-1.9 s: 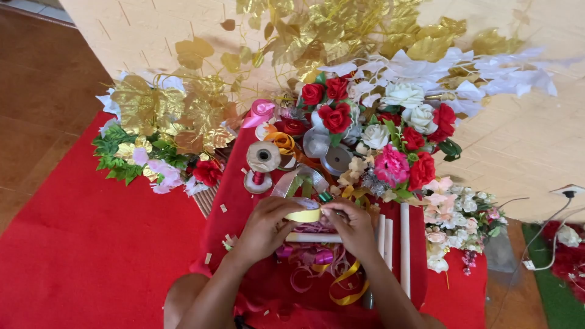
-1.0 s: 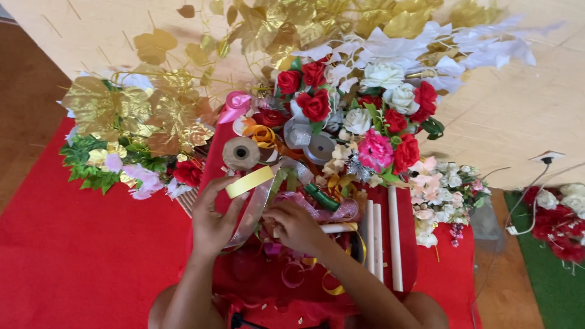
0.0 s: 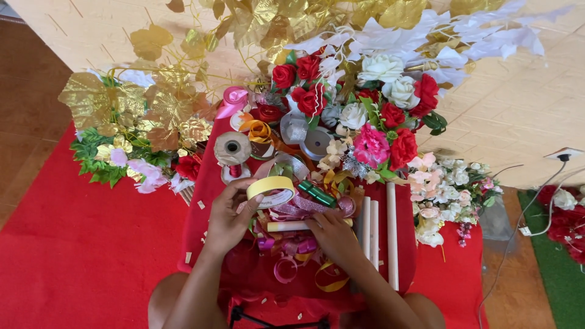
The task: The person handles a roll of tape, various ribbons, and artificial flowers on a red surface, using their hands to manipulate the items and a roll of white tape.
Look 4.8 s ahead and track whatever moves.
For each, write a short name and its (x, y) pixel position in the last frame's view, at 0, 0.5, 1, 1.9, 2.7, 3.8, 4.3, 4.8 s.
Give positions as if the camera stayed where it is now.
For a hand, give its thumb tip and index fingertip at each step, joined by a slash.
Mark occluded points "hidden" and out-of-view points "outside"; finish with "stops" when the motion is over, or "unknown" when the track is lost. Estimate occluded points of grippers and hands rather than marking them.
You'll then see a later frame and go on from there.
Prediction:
yellow tape roll: (271, 191) (267, 191) (268, 191) (275, 195) (270, 194) (419, 199) (375, 263) (377, 254)
white tube with yellow end: (302, 225) (306, 204) (297, 225) (297, 225) (297, 225) (320, 225) (326, 230) (394, 214)
left hand: (261, 197)/(256, 181) (259, 198)/(254, 180) (259, 199)/(254, 180) (266, 203)/(263, 185) (260, 201)/(258, 185) (293, 223)/(295, 219) (301, 225)/(312, 223) (302, 209)/(303, 193)
right hand: (315, 227)/(308, 224) (321, 212)/(318, 202) (326, 211)/(322, 204) (314, 256)/(301, 239) (302, 252)/(299, 222) (431, 200)/(430, 194) (361, 243)/(356, 219) (372, 234)/(373, 216)

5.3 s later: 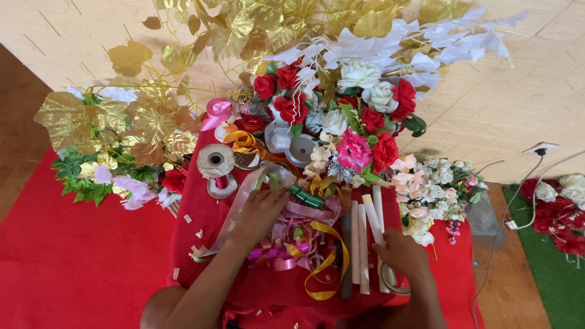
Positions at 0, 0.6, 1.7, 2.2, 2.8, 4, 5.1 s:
yellow tape roll: (394, 277) (385, 270) (328, 245) (282, 203) (279, 204) stops
white tube with yellow end: (376, 228) (371, 234) (358, 253) stops
knife with cream-wrapped blade: hidden hidden hidden hidden hidden (364, 188) (319, 199)
shiny green ribbon roll: (305, 196) (299, 186) (287, 203) stops
sheer pink glitter ribbon: (306, 211) (284, 197) (295, 229) (295, 229) (295, 229) (295, 229) hidden
left hand: (272, 212)/(289, 195) (264, 191)/(267, 180) (321, 245)/(323, 238) (267, 204)/(277, 204) (266, 202)/(275, 204) (263, 200)/(273, 202) (275, 216)/(276, 214)
right hand: (375, 244)/(385, 243) (369, 239)/(380, 244) (343, 218)/(331, 218) (335, 205)/(328, 203) (336, 210)/(325, 200) (376, 180)/(396, 159) (307, 205)/(307, 188)

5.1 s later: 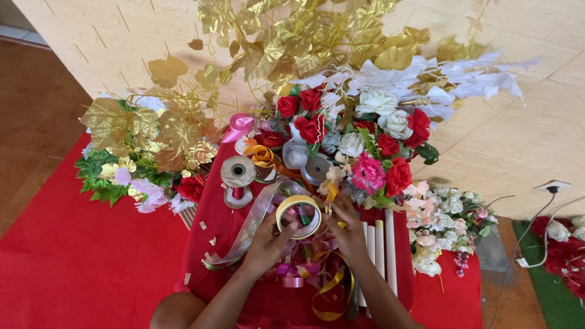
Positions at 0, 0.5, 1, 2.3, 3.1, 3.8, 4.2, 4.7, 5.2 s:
yellow tape roll: (299, 217) (312, 230) (320, 243) (321, 245) (321, 248) (321, 251) (324, 229) stops
knife with cream-wrapped blade: (336, 212) (395, 232) (357, 228) (360, 239) (362, 243) (361, 242) (346, 257) (337, 264) (346, 257)
left hand: (296, 224)/(295, 223) (305, 241)/(303, 227) (312, 249)/(309, 246) (320, 258)/(321, 237) (309, 258)/(323, 240) (306, 257)/(314, 238) (309, 244)/(308, 229) (308, 241)/(307, 236) (309, 240)/(308, 230)
right hand: (324, 217)/(325, 201) (386, 228)/(386, 221) (341, 240)/(335, 225) (329, 245)/(330, 237) (335, 253)/(351, 252) (332, 256)/(350, 257) (320, 254)/(329, 247) (315, 255)/(326, 251) (320, 254)/(331, 247)

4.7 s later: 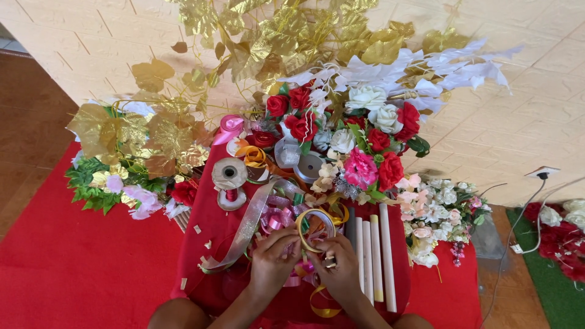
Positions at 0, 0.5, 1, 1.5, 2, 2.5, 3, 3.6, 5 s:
yellow tape roll: (316, 230) (317, 229) (316, 230) (319, 240) (318, 246) (320, 249) (315, 265) (290, 218) (294, 219)
knife with cream-wrapped blade: (330, 262) (339, 254) (340, 253) (349, 248) (346, 245) (353, 238) (352, 235) (309, 250) (307, 247)
left hand: (300, 241)/(299, 235) (301, 240)/(300, 230) (296, 240)/(296, 234) (301, 248)/(301, 244) (301, 251)/(302, 246) (304, 251)/(305, 244) (307, 282)/(316, 272) (276, 227)/(290, 227) (293, 237)/(296, 240)
right hand: (307, 254)/(318, 250) (313, 252)/(323, 245) (315, 254)/(324, 244) (326, 257)/(339, 255) (323, 259)/(336, 258) (330, 260)/(342, 252) (328, 259)/(337, 249) (314, 257)/(312, 261) (311, 254)/(309, 254)

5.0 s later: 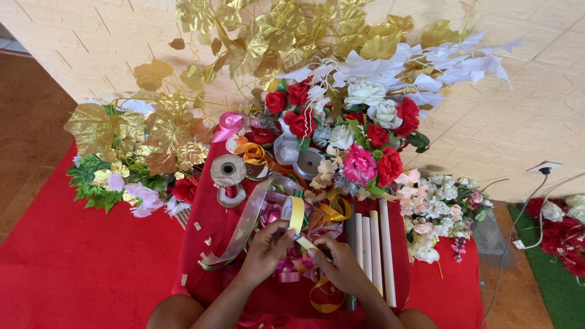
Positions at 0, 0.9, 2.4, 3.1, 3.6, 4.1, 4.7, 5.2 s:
yellow tape roll: (293, 216) (317, 241) (325, 232) (325, 232) (326, 232) (323, 230) (324, 233) (327, 235)
knife with cream-wrapped blade: (307, 244) (352, 230) (358, 225) stops
left hand: (293, 234)/(296, 237) (316, 260)/(324, 252) (223, 181)/(222, 176) (199, 181)/(201, 179) (239, 196)/(241, 191) (233, 185)/(232, 188) (221, 196)/(222, 189) (222, 204)/(226, 203)
right hand: (311, 251)/(309, 251) (328, 236)/(335, 234) (334, 233)/(343, 232) stops

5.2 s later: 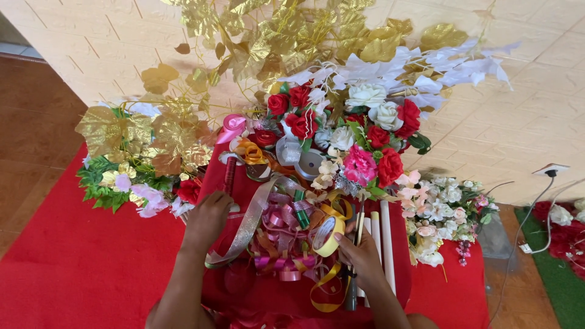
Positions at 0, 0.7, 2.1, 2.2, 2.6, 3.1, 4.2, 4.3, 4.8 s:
yellow tape roll: (329, 236) (323, 237) (327, 228) (331, 227) (330, 230) (339, 227) (330, 229) (328, 229) (334, 228)
knife with cream-wrapped blade: (359, 228) (355, 230) (362, 237) (365, 240) (359, 252) (369, 251) (359, 251) (359, 250) (364, 248)
left hand: (227, 205)/(231, 204) (256, 218)/(263, 212) (310, 249)/(298, 221) (309, 248)/(302, 231) (309, 246)/(308, 237) (299, 236)/(300, 230) (310, 246)/(309, 243) (309, 246)/(308, 245) (314, 246)/(313, 235)
right hand: (336, 235)/(344, 235) (332, 238)/(340, 237) (332, 241)/(347, 243) (335, 239)/(350, 244) (323, 247)/(342, 256) (337, 242)/(356, 252) (324, 245)/(344, 254) (325, 246)/(343, 254) (330, 243)/(350, 252)

